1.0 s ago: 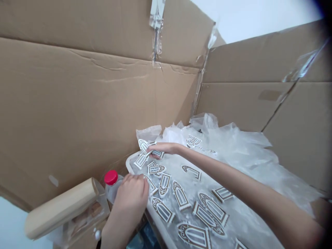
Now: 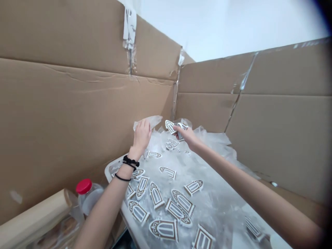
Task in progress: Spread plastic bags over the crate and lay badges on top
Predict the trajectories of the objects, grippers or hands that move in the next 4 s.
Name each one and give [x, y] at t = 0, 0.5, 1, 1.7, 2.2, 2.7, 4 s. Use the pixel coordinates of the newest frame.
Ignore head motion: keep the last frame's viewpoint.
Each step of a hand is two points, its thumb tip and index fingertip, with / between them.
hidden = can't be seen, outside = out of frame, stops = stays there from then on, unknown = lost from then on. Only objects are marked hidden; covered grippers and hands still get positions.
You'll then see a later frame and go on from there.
bunch of arch-shaped badges: [176, 129] [162, 134] [160, 140] [166, 140] [157, 150] [156, 151] [151, 163]
translucent plastic bag: [149, 124] [148, 147] [146, 143] [146, 148] [148, 145] hidden [139, 154]
left hand: [149, 130]/[150, 126] [163, 153]/[162, 150] [155, 144]/[156, 146] [159, 152]/[160, 155] [149, 146]/[147, 148] unknown
right hand: [174, 127]/[176, 132] [161, 134]/[164, 135] [152, 137]/[153, 136] [160, 135]/[166, 138] [153, 149]/[155, 151] [155, 156]/[155, 153] [152, 160]/[150, 166]

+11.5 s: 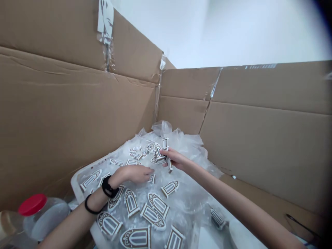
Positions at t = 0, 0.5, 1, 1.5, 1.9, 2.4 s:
bunch of arch-shaped badges: [162, 154] [155, 158] [166, 152] [161, 152] [164, 162] [162, 171]
right hand: [158, 152]/[158, 152] [150, 161]/[152, 162] [163, 152]/[166, 156] [161, 154]/[161, 156] [170, 169]/[168, 172] [166, 177]/[163, 176]

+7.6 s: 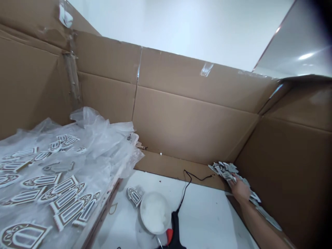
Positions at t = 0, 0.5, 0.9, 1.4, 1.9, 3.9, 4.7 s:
bunch of arch-shaped badges: [231, 179] [177, 147] [107, 167] [121, 148] [129, 138] hidden hidden
right hand: [232, 179]/[232, 174] [175, 143]/[174, 135] [95, 166]/[96, 162] [115, 146]/[114, 140] [120, 133]/[125, 135] [223, 183]/[228, 173] unknown

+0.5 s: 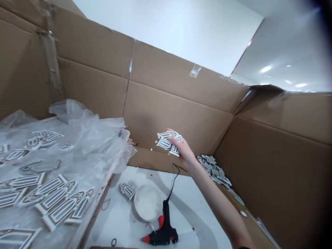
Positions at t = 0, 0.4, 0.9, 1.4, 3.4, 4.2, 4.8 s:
bunch of arch-shaped badges: [170, 142] [100, 164] [115, 143] [122, 133] hidden hidden hidden
right hand: [169, 138]/[167, 130] [87, 163]/[87, 159] [108, 141]/[106, 135] [113, 129]/[118, 130] [205, 172]/[209, 164] unknown

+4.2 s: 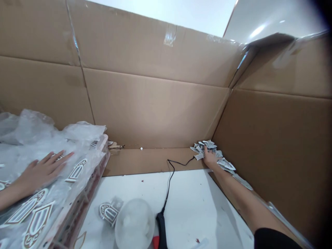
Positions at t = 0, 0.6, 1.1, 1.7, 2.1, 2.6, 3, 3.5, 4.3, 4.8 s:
bunch of arch-shaped badges: hidden hidden [165, 128] [88, 136] [79, 138] [87, 147] [65, 151] [85, 137] [91, 147] [69, 163]
translucent plastic bag: [83, 138] [83, 138] [88, 141] [83, 146] [74, 149] [58, 153] [26, 161] [26, 161] [53, 167] [58, 175]

